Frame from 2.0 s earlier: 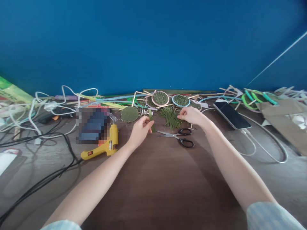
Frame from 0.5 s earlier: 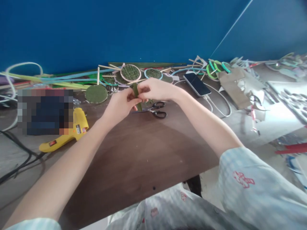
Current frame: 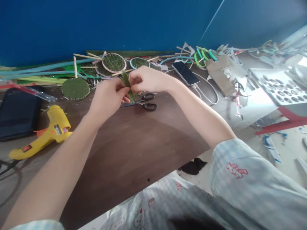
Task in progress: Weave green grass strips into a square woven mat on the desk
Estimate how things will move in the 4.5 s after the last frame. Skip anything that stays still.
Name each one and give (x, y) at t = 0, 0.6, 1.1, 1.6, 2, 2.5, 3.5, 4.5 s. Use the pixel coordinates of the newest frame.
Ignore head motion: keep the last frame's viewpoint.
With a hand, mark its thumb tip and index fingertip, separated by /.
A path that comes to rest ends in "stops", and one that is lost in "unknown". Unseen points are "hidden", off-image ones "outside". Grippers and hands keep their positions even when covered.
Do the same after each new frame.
wide green leaf piece: (129, 88) (125, 89) (119, 91) (118, 91) (115, 87) (111, 88) (113, 88) (107, 84)
left hand: (128, 91)/(128, 95) (124, 92)/(124, 96) (119, 93)/(119, 98) (118, 94)/(119, 98) (115, 88)/(114, 94) (113, 91)/(115, 97) (113, 92)/(113, 95) (110, 88)/(109, 93)
right hand: (137, 91)/(135, 92) (132, 91)/(131, 93) (125, 93)/(125, 94) (124, 94)/(123, 96) (130, 87)/(129, 88) (133, 89)/(133, 84) (118, 92)/(119, 94) (134, 86)/(135, 88)

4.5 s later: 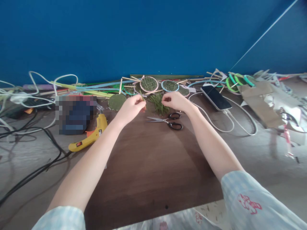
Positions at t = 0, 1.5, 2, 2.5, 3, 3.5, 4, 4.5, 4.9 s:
black-handled scissors: (165, 121) (169, 122) (169, 123) (174, 125) stops
left hand: (146, 104)/(144, 108) (144, 127)/(148, 121) (142, 127)/(147, 122) (141, 128)/(147, 123) stops
right hand: (164, 102)/(164, 104) (174, 114)/(170, 115) (169, 117)/(169, 117) (174, 108)/(177, 113) (161, 106)/(163, 97) (165, 100)/(162, 92) (162, 105)/(166, 104) (161, 106)/(162, 102) (164, 103)/(166, 101)

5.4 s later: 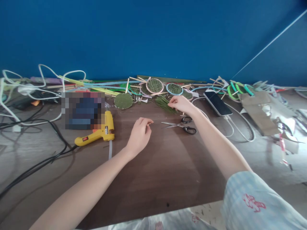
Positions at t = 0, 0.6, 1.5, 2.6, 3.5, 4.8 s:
thin green grass strip: hidden (168, 103) (151, 129) (153, 129) stops
thin green grass strip: hidden hidden hidden hidden (170, 104) (153, 135)
left hand: (147, 127)/(153, 125) (147, 127)/(153, 125) (140, 125)/(146, 119) (134, 120)/(136, 117) (133, 121)/(139, 119) (128, 122)/(135, 116)
right hand: (168, 105)/(170, 106) (168, 104)/(171, 103) (153, 131)/(155, 133) (172, 105)/(172, 106) (170, 104)/(170, 102) (154, 129)/(156, 126)

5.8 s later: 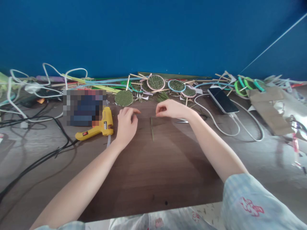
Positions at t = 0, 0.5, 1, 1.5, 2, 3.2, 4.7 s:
thin green grass strip: hidden hidden (169, 105) (169, 104) (155, 128) stops
left hand: (133, 116)/(140, 115) (151, 127)/(152, 128) (151, 126)/(153, 128) (144, 120)/(148, 120) (149, 125)/(148, 125) (150, 125)/(148, 125) (153, 130)/(154, 130)
right hand: (158, 116)/(158, 116) (172, 103)/(171, 103) (169, 105)/(171, 105) (168, 102)/(170, 101) (154, 124)/(154, 121) (155, 131)/(155, 125) (166, 112)/(166, 112)

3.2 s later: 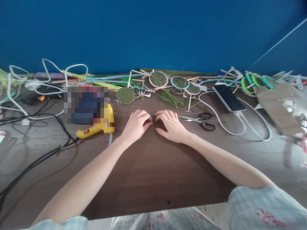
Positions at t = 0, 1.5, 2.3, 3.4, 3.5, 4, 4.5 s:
thin green grass strip: hidden hidden (177, 96) (151, 112) (151, 112) (149, 112) (153, 115)
left hand: (152, 123)/(150, 123) (155, 128)/(157, 128) (155, 128)/(157, 128) (156, 127)/(153, 129) (156, 127)/(154, 129) (156, 128)/(155, 128) (155, 126)/(156, 127)
right hand: (158, 129)/(157, 123) (168, 110)/(169, 110) (178, 97)/(179, 96) (156, 113)/(155, 114) (156, 113)/(155, 114) (155, 112)/(155, 113) (154, 110)/(156, 110)

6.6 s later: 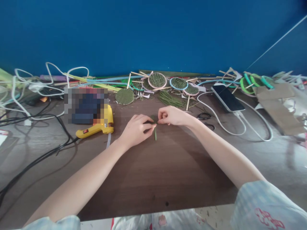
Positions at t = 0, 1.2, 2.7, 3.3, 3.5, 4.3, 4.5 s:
left hand: (154, 127)/(155, 128) (147, 123)/(151, 124) (150, 124)/(151, 125) (151, 124)/(151, 125) stops

